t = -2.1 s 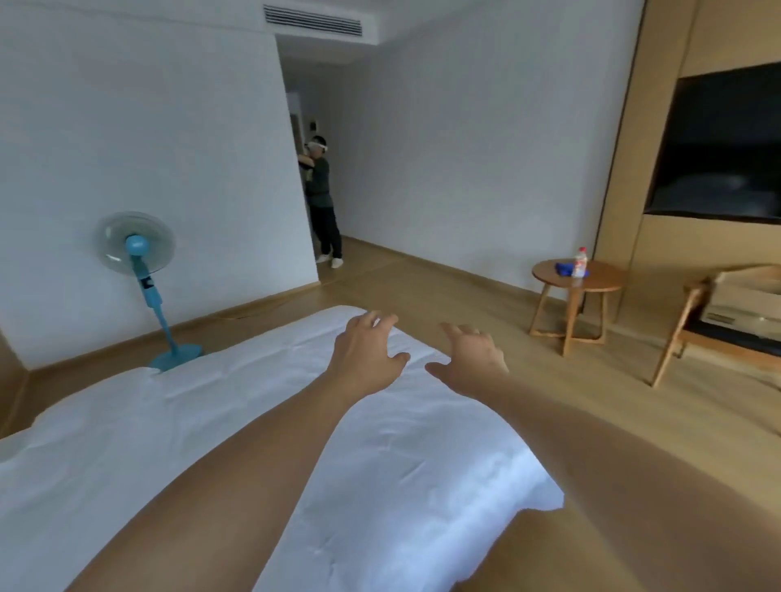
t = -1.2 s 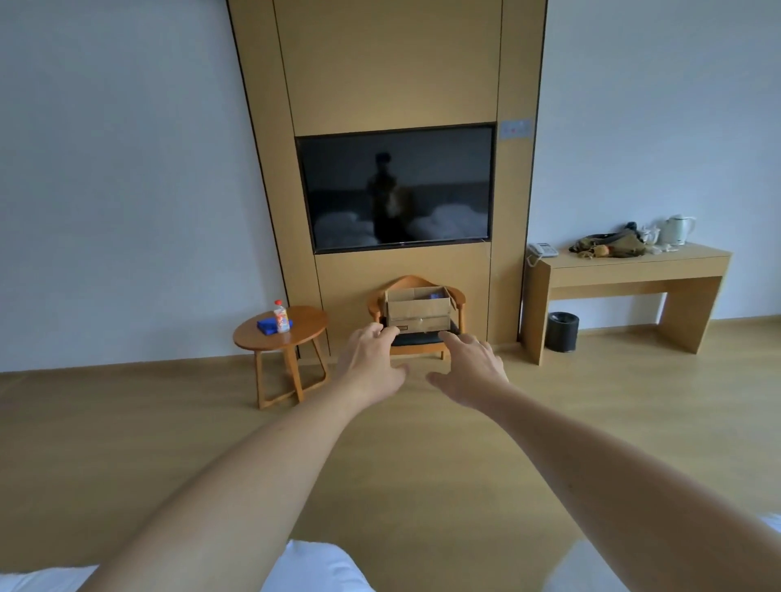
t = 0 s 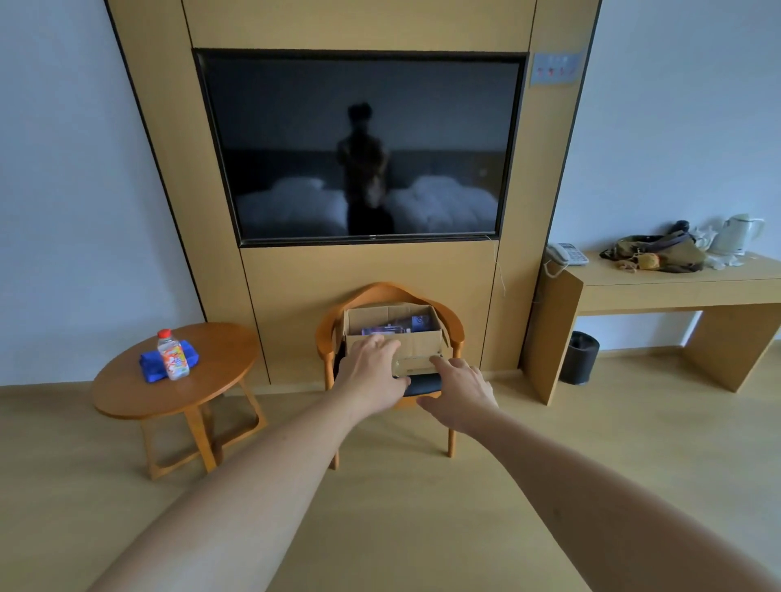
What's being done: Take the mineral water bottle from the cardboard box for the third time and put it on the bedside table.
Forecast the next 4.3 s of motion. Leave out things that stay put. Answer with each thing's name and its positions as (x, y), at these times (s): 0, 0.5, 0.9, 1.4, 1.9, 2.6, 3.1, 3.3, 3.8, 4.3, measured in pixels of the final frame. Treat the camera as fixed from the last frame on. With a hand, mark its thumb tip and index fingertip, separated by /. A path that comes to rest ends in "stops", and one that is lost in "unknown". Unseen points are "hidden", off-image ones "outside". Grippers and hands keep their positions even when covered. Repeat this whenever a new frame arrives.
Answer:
white-capped water bottle: (381, 331) (381, 331) (381, 331) (381, 331) (381, 331) (388, 333) (379, 335) (373, 327) (377, 279) (395, 240)
white-capped water bottle: hidden hidden hidden hidden (379, 349) (379, 349) (376, 347) (377, 339) (394, 281) (414, 257)
left hand: (410, 376)/(397, 341) (376, 325)/(371, 308) (384, 305)/(380, 291) (385, 309)/(381, 302) (384, 314)/(381, 309) (385, 339)/(382, 332) (380, 339)/(373, 336) (373, 334)/(365, 328) (385, 279)/(382, 279) (409, 228)/(404, 243)
right hand: (417, 397)/(429, 361) (392, 335)/(402, 312) (402, 311)/(408, 295) (401, 317)/(408, 311) (399, 317)/(405, 315) (382, 348)/(388, 352) (381, 344)/(388, 348) (384, 337)/(391, 338) (396, 271)/(398, 273) (414, 231)/(412, 246)

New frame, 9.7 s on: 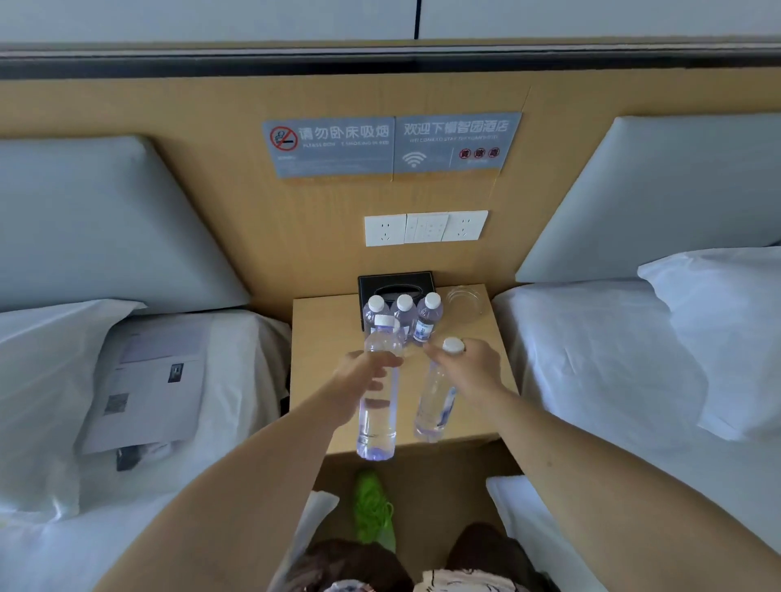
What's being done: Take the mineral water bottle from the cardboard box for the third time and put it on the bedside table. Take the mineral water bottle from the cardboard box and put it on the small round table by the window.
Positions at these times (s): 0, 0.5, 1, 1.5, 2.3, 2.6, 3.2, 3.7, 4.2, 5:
white-capped water bottle: (379, 389) (375, 402) (394, 385) (407, 382) (406, 361) (405, 365) (405, 365) hidden hidden hidden
white-capped water bottle: (438, 392) (425, 349) (419, 338) (417, 334) (417, 332) (418, 334) (418, 334) hidden hidden hidden
left hand: (403, 363)/(391, 363) (398, 368)/(379, 372) (402, 388)/(388, 364) (401, 393)/(409, 362) (410, 381)/(401, 345) (393, 324)/(382, 297) (548, 258)/(555, 208) outside unknown
right hand: (425, 340)/(445, 359) (421, 331)/(435, 335) (416, 326)/(430, 329) (407, 318)/(426, 324) (415, 319)/(424, 323) (432, 299)/(434, 289) (595, 298)/(633, 260) outside unknown

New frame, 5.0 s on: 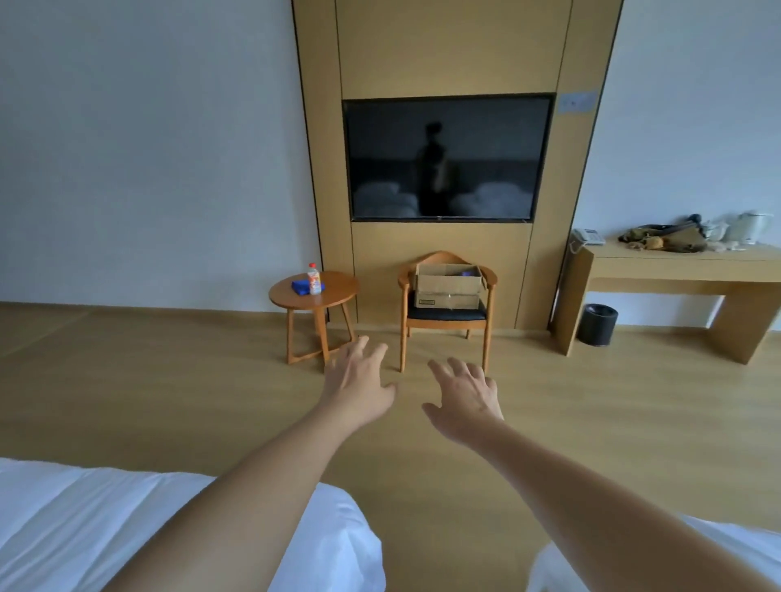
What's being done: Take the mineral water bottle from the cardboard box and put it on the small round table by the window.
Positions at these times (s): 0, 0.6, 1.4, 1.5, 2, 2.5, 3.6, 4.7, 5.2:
purple-capped Ganten water bottle: hidden hidden hidden hidden hidden hidden (431, 284) (435, 285) (437, 259)
purple-capped Ganten water bottle: hidden hidden hidden hidden hidden hidden (458, 282) (457, 286) (456, 264)
left hand: (399, 381)/(384, 341) (453, 311)/(442, 288) (447, 258)/(442, 246) (445, 253)/(441, 241) (445, 253)/(441, 242) (450, 251)/(443, 241) (437, 286)/(434, 282) (434, 286)/(434, 285) (439, 260)/(436, 260)
right hand: (424, 401)/(430, 357) (463, 319)/(470, 293) (451, 263)/(458, 248) (449, 257)/(456, 244) (451, 255)/(456, 243) (453, 254)/(458, 245) (451, 283)/(459, 282) (451, 286)/(459, 285) (452, 263)/(459, 263)

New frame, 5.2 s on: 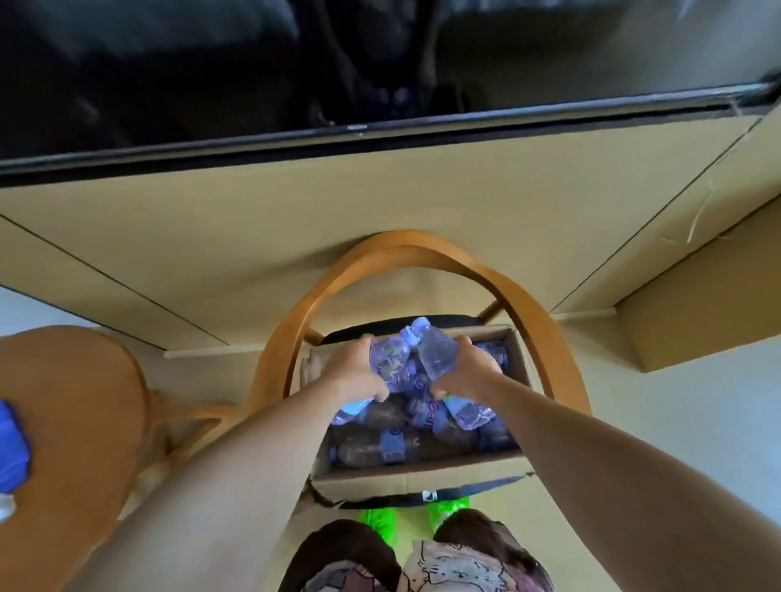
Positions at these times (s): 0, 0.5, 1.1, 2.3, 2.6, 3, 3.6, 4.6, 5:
purple-capped Ganten water bottle: (376, 370) (481, 320) outside hidden hidden hidden hidden hidden hidden
purple-capped Ganten water bottle: (451, 375) (589, 368) outside hidden hidden hidden hidden hidden hidden
left hand: (385, 399)/(374, 348) (507, 355)/(498, 293) unknown
right hand: (436, 390)/(457, 345) (547, 379)/(605, 343) unknown

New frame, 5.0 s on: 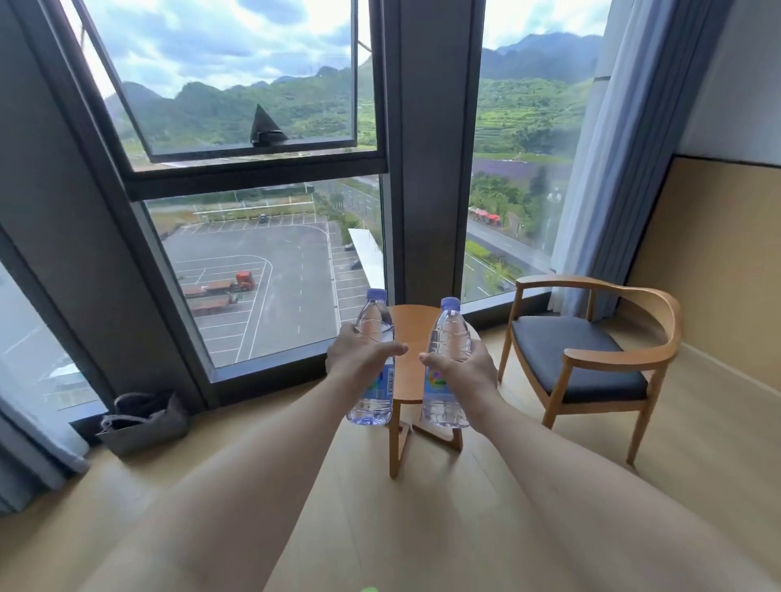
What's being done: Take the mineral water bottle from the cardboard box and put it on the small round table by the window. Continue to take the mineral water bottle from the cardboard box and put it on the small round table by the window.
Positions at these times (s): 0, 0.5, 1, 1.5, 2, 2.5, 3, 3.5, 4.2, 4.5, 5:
purple-capped Ganten water bottle: (371, 359) (372, 274) (377, 269) (382, 292) (380, 305) (387, 302) (389, 300) (390, 300) (390, 305) (390, 305) hidden
purple-capped Ganten water bottle: (447, 364) (421, 276) (416, 266) (411, 290) (406, 306) (405, 304) (403, 302) (403, 302) (405, 304) (405, 304) hidden
left hand: (409, 340)/(368, 332) (396, 267)/(372, 269) (389, 254)/(373, 270) (393, 290)/(380, 291) (391, 304)/(376, 305) (396, 296)/(382, 304) (395, 295)/(387, 301) (396, 295)/(388, 301) (373, 240)/(361, 240) (348, 233)/(329, 226) (242, 250)/(208, 241)
right hand: (420, 351)/(449, 337) (407, 271)/(427, 270) (404, 265)/(421, 263) (404, 297)/(412, 287) (405, 316)/(406, 303) (399, 307)/(409, 301) (402, 306)/(403, 300) (402, 306)/(407, 298) (383, 255)/(384, 240) (354, 245)/(346, 226) (259, 262)/(231, 234)

